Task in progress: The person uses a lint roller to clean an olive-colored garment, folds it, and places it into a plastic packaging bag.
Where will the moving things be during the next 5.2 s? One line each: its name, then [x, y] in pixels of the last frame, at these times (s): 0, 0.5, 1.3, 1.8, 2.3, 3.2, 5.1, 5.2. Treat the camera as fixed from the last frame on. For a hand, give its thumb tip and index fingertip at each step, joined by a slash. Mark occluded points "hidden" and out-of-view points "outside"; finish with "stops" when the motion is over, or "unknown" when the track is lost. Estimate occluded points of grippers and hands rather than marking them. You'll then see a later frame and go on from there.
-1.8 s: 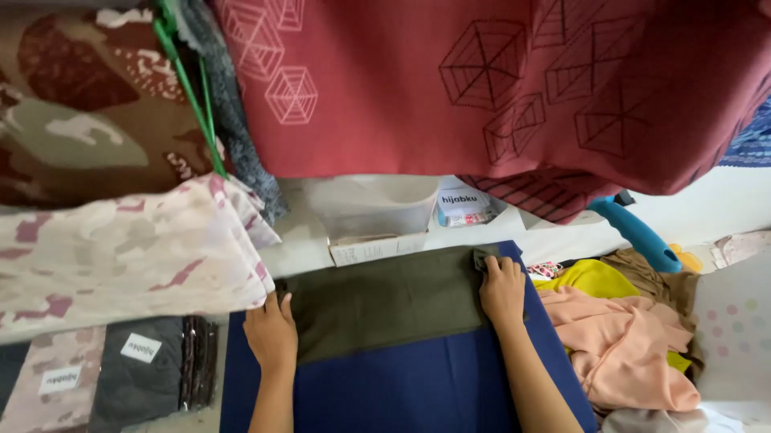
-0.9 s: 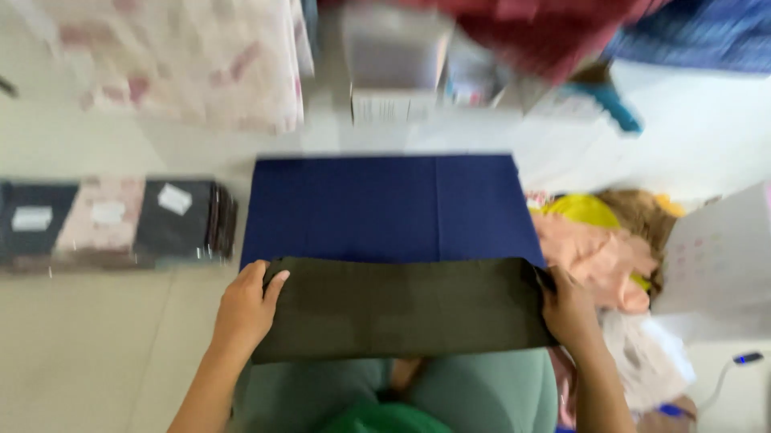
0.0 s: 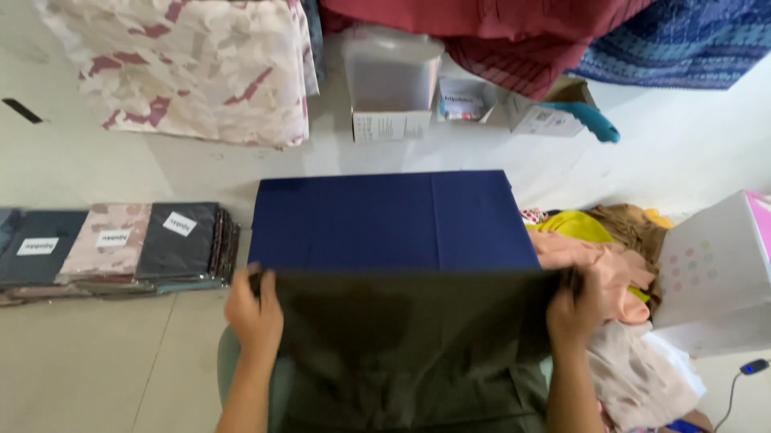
olive green garment: [412, 343] [397, 253] [406, 261] stops
blue-handled lint roller: [581, 113] [581, 113] [581, 113] [569, 103] [373, 275] [387, 292] hidden [444, 279]
left hand: [267, 275]/[258, 268] [310, 182]/[297, 184] [313, 225]/[304, 209] [309, 247]/[296, 226] [295, 262]/[287, 244] [290, 261]/[293, 246] [344, 246]/[332, 222] [344, 245]/[332, 222]
right hand: [574, 275]/[570, 271] [487, 183]/[489, 185] [591, 179]/[579, 178] [583, 121]/[590, 101] [398, 302]/[389, 277] [401, 335]/[395, 305] unknown

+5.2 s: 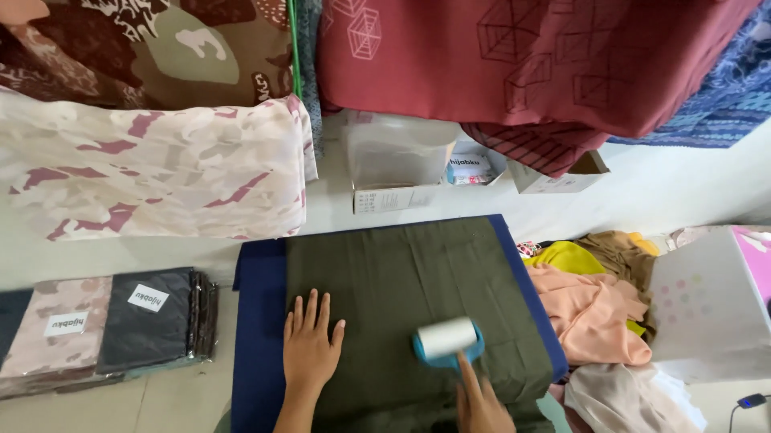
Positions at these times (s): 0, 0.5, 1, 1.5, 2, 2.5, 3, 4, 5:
blue-handled lint roller: [451, 346] [427, 262] [477, 326] [462, 266] [513, 317] [498, 256] [534, 339] [558, 341] [595, 180]
left hand: [343, 323]/[326, 295] [342, 325]/[325, 297] [344, 326]/[328, 297] [342, 327]/[327, 299] [343, 326]/[327, 299] [341, 326]/[324, 298] [332, 325]/[320, 299] [305, 353]/[297, 325] [314, 379]/[311, 351]
right hand: [457, 392]/[459, 357] [431, 293]/[434, 266] [484, 369]/[487, 333] [468, 299]/[472, 273] [518, 356]/[523, 324] [507, 283]/[510, 259] [562, 380]/[551, 347] [612, 354]/[573, 338] [626, 267]/[632, 261]

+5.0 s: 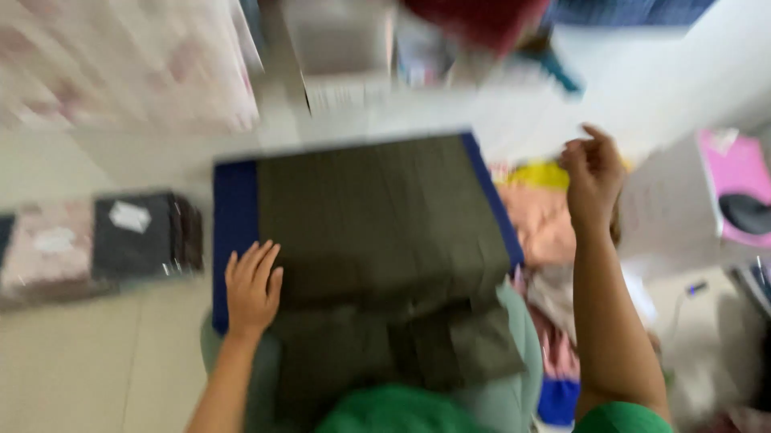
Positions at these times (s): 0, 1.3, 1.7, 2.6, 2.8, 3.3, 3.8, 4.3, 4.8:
olive green garment: [385, 271] [378, 229] [374, 232] [373, 236] [371, 236] [388, 233] [389, 232] [388, 230] [378, 236]
left hand: [281, 270]/[276, 247] [269, 249]/[260, 234] [295, 320]/[290, 288] [262, 262]/[258, 256] [259, 272]/[267, 274] [253, 266]/[264, 266] [247, 262]/[260, 264] [240, 185]/[246, 195] [255, 164]/[251, 167]
right hand: [568, 148]/[574, 143] [480, 207]/[486, 195] [477, 281]/[474, 258] [494, 230]/[491, 234] [495, 242]/[490, 243] [499, 240]/[496, 239] [499, 239]/[494, 238] [495, 167]/[497, 171] [458, 142]/[464, 142]

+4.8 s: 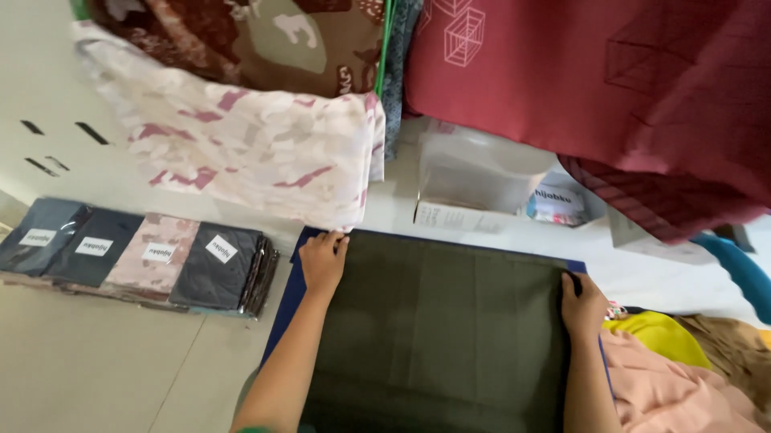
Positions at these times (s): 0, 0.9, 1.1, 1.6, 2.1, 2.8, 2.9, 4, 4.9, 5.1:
olive green garment: [440, 337] [437, 313] [436, 315] [438, 339] outside hidden hidden [449, 339] [450, 387] [450, 387]
left hand: [344, 240]/[340, 242] [337, 238]/[330, 233] [337, 237]/[321, 219] [318, 244]/[318, 239] [295, 305]/[296, 296] outside/[88, 415] outside/[101, 397] [349, 239]/[338, 242] [360, 274]/[347, 245] [342, 305]/[329, 276]
right hand: [564, 274]/[570, 275] [557, 266]/[567, 268] [556, 267]/[571, 266] [599, 288]/[603, 289] [689, 391]/[691, 390] outside outside [569, 276]/[588, 273] [598, 301]/[595, 280] outside

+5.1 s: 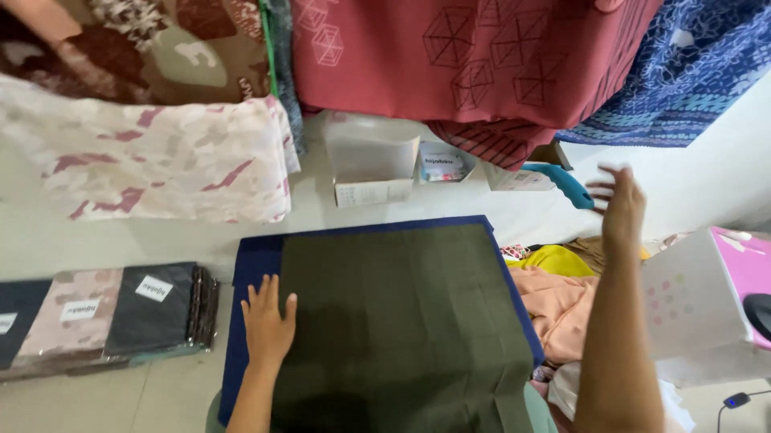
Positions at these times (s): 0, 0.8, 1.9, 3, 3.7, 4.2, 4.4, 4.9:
blue-handled lint roller: [557, 177] [370, 330] [368, 345] [389, 306] [364, 251] [364, 247] stops
left hand: [292, 297]/[274, 277] [259, 324]/[256, 304] [298, 324]/[290, 307] [300, 326]/[290, 308] [161, 338]/[175, 345] [154, 330]/[173, 336] [155, 329]/[173, 332] [156, 332]/[172, 340]
right hand: [611, 175]/[590, 171] [401, 358]/[395, 330] [384, 378]/[377, 353] [399, 344]/[399, 316] [370, 278]/[372, 259] stops

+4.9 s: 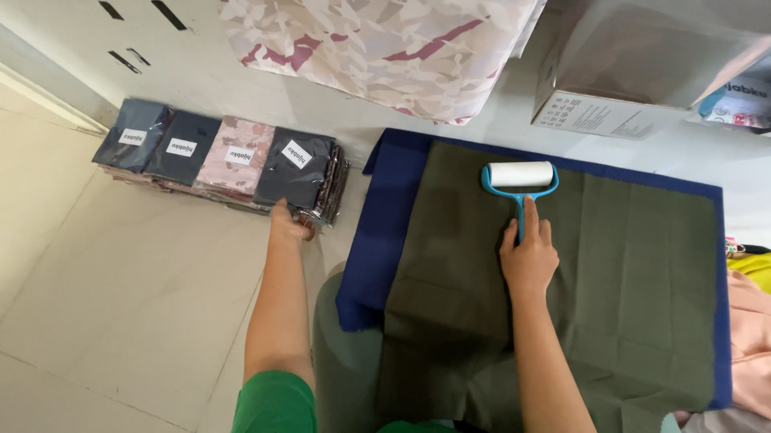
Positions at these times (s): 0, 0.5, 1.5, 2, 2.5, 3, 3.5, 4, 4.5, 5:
blue-handled lint roller: [520, 184] [520, 182] [520, 180] [521, 179] [521, 179] [520, 179] [519, 177] [518, 177] [520, 177] [511, 165]
left hand: [284, 198]/[296, 209] [263, 190]/[293, 202] [260, 200]/[295, 209] [264, 204]/[299, 209] [259, 196]/[292, 202] [268, 201]/[293, 196] [267, 203]/[295, 199] [270, 210]/[301, 207] [271, 220]/[301, 222] [436, 203]/[435, 182]
right hand: [517, 222]/[527, 199] [516, 221]/[526, 197] [516, 219]/[527, 196] [516, 219]/[527, 195] [516, 219]/[527, 195] [515, 219]/[527, 195] [515, 217]/[526, 194] [515, 215]/[526, 193] [514, 216]/[527, 193] [507, 200]/[518, 176]

